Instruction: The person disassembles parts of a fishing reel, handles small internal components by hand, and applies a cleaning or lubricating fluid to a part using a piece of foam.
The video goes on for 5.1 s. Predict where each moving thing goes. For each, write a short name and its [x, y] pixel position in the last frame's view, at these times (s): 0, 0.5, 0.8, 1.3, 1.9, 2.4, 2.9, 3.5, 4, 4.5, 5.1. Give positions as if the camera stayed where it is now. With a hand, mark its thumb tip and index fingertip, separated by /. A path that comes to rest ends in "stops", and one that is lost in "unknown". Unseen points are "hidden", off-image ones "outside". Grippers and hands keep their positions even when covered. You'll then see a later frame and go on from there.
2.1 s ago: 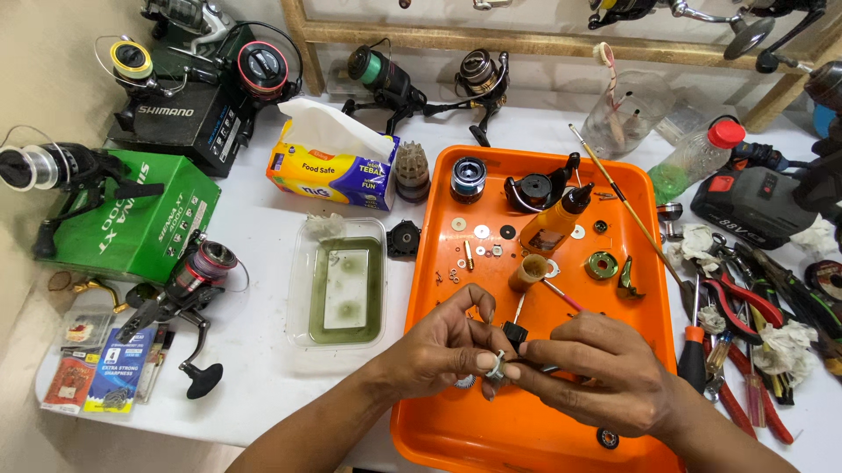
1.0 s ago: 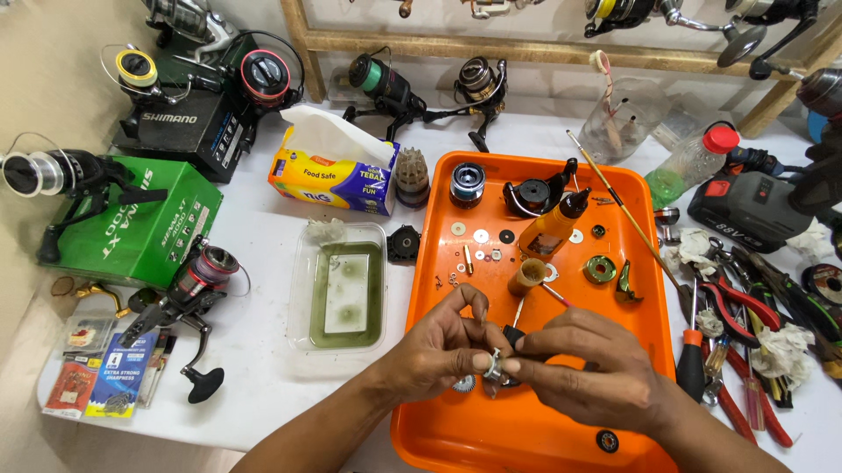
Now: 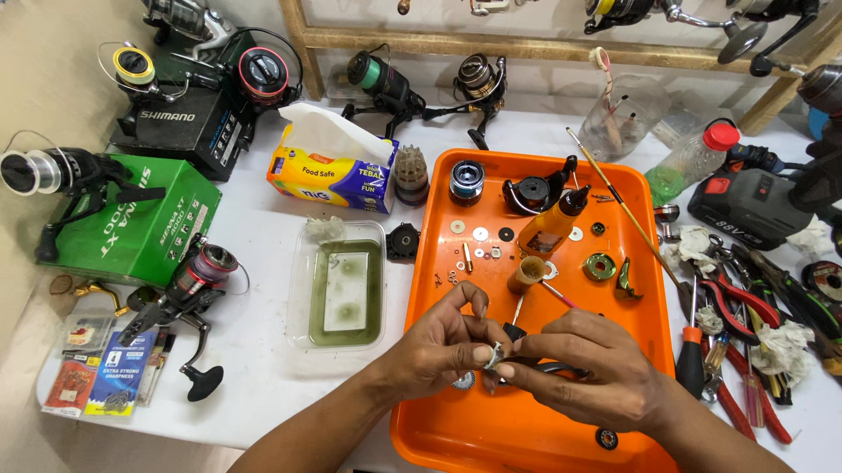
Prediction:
small silver metal reel part: [493, 359] [496, 358] [487, 346] [493, 346] [502, 340] [502, 339] [502, 339] [500, 359] stops
thin brown foam strip: hidden hidden hidden [532, 323] [488, 346] [484, 344] [483, 343] [484, 343] [490, 329] [487, 335] [487, 339]
right hand: [524, 371]/[503, 363] [527, 371]/[505, 361] [547, 350]/[538, 338] [552, 370]/[540, 341] [519, 360]/[516, 349] [511, 355]/[517, 351] [507, 356]/[520, 352] [514, 354]/[528, 351] [517, 343]/[537, 344] [515, 349]/[522, 353] [508, 350]/[523, 349]

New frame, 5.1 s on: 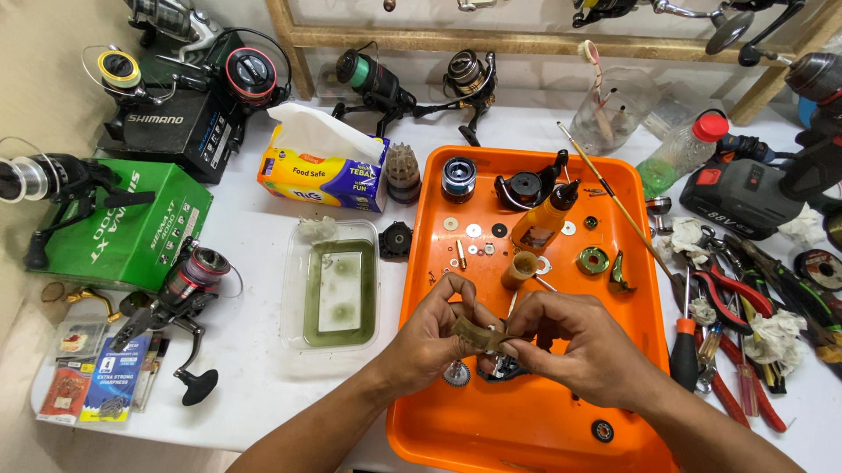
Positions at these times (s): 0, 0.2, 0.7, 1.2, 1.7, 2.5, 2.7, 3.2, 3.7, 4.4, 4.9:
thin brown foam strip: [480, 335] [482, 334] [483, 325] [482, 325] [483, 326] [482, 328] [483, 322] stops

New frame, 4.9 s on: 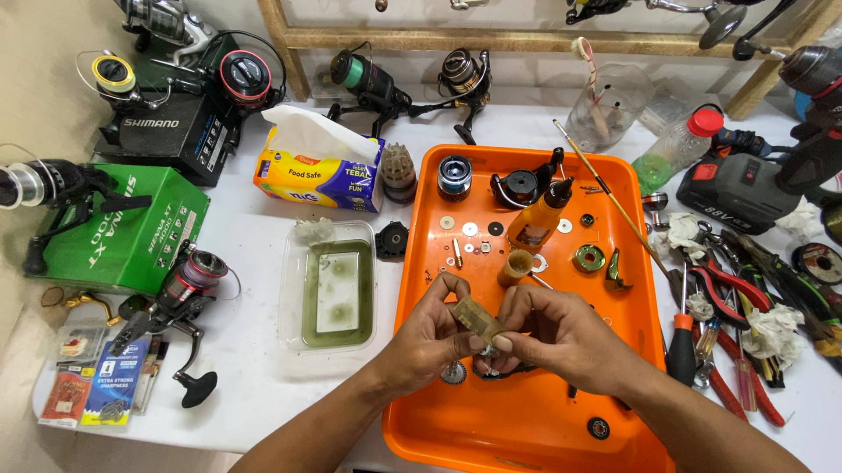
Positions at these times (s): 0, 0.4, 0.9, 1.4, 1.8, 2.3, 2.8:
small silver metal reel part: [487, 351] [484, 354] [486, 355] [487, 370] [487, 372] [493, 351] [489, 339]
thin brown foam strip: [478, 319] [475, 332] [479, 320] [469, 346] [472, 345] [491, 310] [530, 287]
left hand: [482, 339]/[464, 308] [478, 340]/[464, 312] [479, 344]/[462, 308] [473, 355]/[468, 317] [477, 357]/[470, 319] [486, 348]/[468, 319] [485, 348]/[462, 318]
right hand: [498, 340]/[512, 341] [497, 349]/[513, 348] [502, 348]/[513, 346] [495, 364]/[509, 355] [494, 367]/[511, 360] [513, 336]/[524, 338] [521, 325]/[527, 329]

